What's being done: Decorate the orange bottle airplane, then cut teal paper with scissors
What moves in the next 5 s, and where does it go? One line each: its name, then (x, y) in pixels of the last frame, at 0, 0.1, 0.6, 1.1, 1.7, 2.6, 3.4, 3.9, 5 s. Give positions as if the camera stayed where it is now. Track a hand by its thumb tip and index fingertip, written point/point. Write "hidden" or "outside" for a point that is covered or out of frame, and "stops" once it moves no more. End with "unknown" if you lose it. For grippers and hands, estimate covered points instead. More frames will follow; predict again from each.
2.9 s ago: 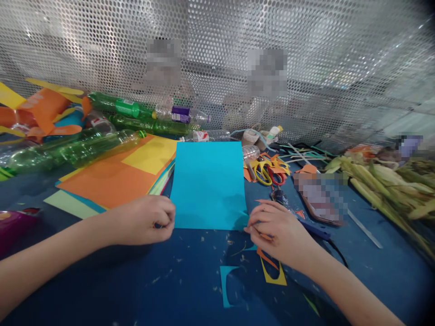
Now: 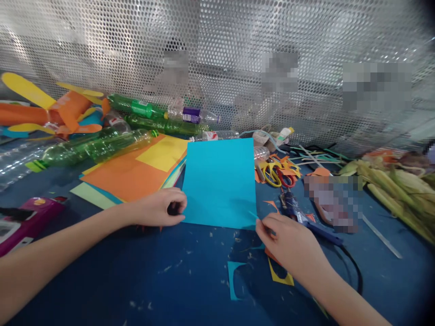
teal paper sheet: (220, 182) (220, 183) (218, 185) (213, 177) (218, 180) (203, 165) (193, 169) (190, 165) (171, 150)
scissors with yellow and red handles: (269, 172) (269, 172) (269, 172) (269, 172) (269, 172) (269, 172) (279, 161) (287, 152) (246, 201)
left hand: (184, 217)/(177, 215) (183, 218)/(180, 213) (171, 217)/(185, 214) (186, 217)/(196, 202) (196, 214)/(206, 187) (233, 193)/(235, 194) (225, 185)/(232, 190) (223, 183)/(230, 186) (210, 165)/(218, 168)
right hand: (259, 220)/(266, 236) (259, 218)/(265, 234) (262, 225)/(260, 229) (248, 219)/(247, 198) (252, 223)/(245, 223) (242, 183)/(242, 182) unknown

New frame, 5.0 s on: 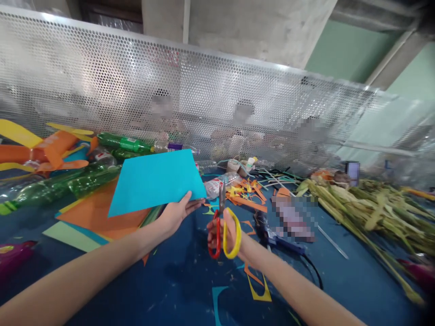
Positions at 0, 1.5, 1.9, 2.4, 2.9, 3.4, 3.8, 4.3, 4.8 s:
teal paper sheet: (158, 181) (194, 181) (199, 189) (191, 193) (193, 188) (192, 191) (185, 168) (170, 166) (175, 171)
scissors with yellow and red handles: (223, 222) hidden (236, 217) (237, 212) (243, 207) (240, 210) (233, 217) (221, 234) (222, 231)
left hand: (192, 192)/(199, 195) (207, 212)/(206, 217) (207, 215)/(204, 213) (207, 215)/(206, 213) (205, 210)/(205, 208) (204, 208)/(204, 213) (194, 189)/(191, 183) (197, 189)/(204, 204) (200, 196)/(205, 213)

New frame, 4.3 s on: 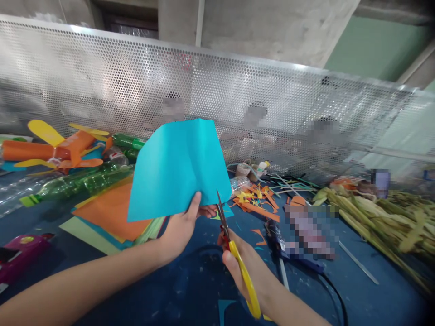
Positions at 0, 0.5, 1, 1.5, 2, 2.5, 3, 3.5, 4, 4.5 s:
teal paper sheet: (179, 168) (184, 174) (187, 172) (188, 172) (189, 173) (190, 174) (187, 178) (186, 178) (184, 179) (187, 188)
left hand: (205, 193)/(213, 210) (209, 201)/(213, 219) (208, 202)/(213, 219) (210, 204)/(214, 222) (210, 205)/(215, 223) (209, 205)/(216, 223) (209, 205)/(215, 224) (210, 205)/(216, 222) (209, 204)/(217, 221) (214, 213)/(219, 231)
right hand: (221, 248)/(219, 248) (222, 245)/(218, 246) (223, 247)/(219, 247) (224, 244)/(221, 250) (227, 244)/(223, 256) (228, 244)/(227, 263) (227, 245)/(228, 263) (227, 244)/(228, 266) (227, 244)/(227, 270) (232, 240)/(215, 245)

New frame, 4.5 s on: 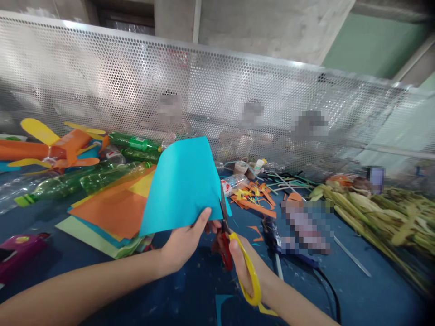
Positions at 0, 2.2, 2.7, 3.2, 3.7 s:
teal paper sheet: (184, 186) (189, 189) (188, 193) (195, 203) (196, 204)
scissors with yellow and red handles: (230, 235) (232, 236) (232, 232) (237, 230) (238, 228)
left hand: (210, 210)/(216, 228) (215, 221)/(214, 234) (216, 219)/(219, 238) (222, 224)/(226, 247) (222, 228)/(227, 250)
right hand: (229, 236)/(212, 242) (226, 234)/(218, 252) (230, 229)/(217, 247) (237, 225)/(223, 248) (236, 225)/(229, 250)

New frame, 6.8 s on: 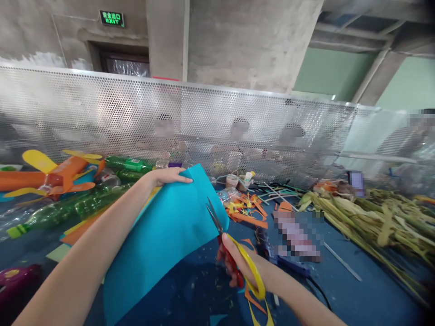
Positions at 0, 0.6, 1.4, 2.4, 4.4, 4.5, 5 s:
teal paper sheet: (167, 231) (168, 245) (173, 246) (171, 246) (167, 249) stops
left hand: (193, 182)/(196, 181) (190, 193)/(193, 196) (195, 197)/(201, 196) stops
right hand: (223, 237)/(219, 261) (222, 236)/(232, 267) (221, 241)/(229, 264) stops

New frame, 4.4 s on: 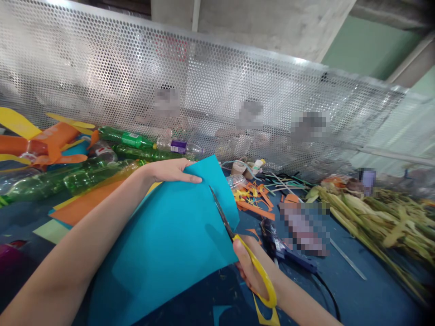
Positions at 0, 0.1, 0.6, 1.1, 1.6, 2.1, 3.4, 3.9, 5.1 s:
teal paper sheet: (170, 240) (170, 240) (169, 241) (168, 242) (167, 242) (164, 244) (175, 252) (176, 254) (178, 254)
left hand: (202, 182)/(206, 184) (202, 182)/(206, 184) (202, 182)/(207, 184) (201, 183)/(205, 185) (202, 183)/(207, 184) (202, 182)/(217, 162) (204, 196)/(220, 185) (207, 201)/(227, 181) (208, 202)/(227, 180)

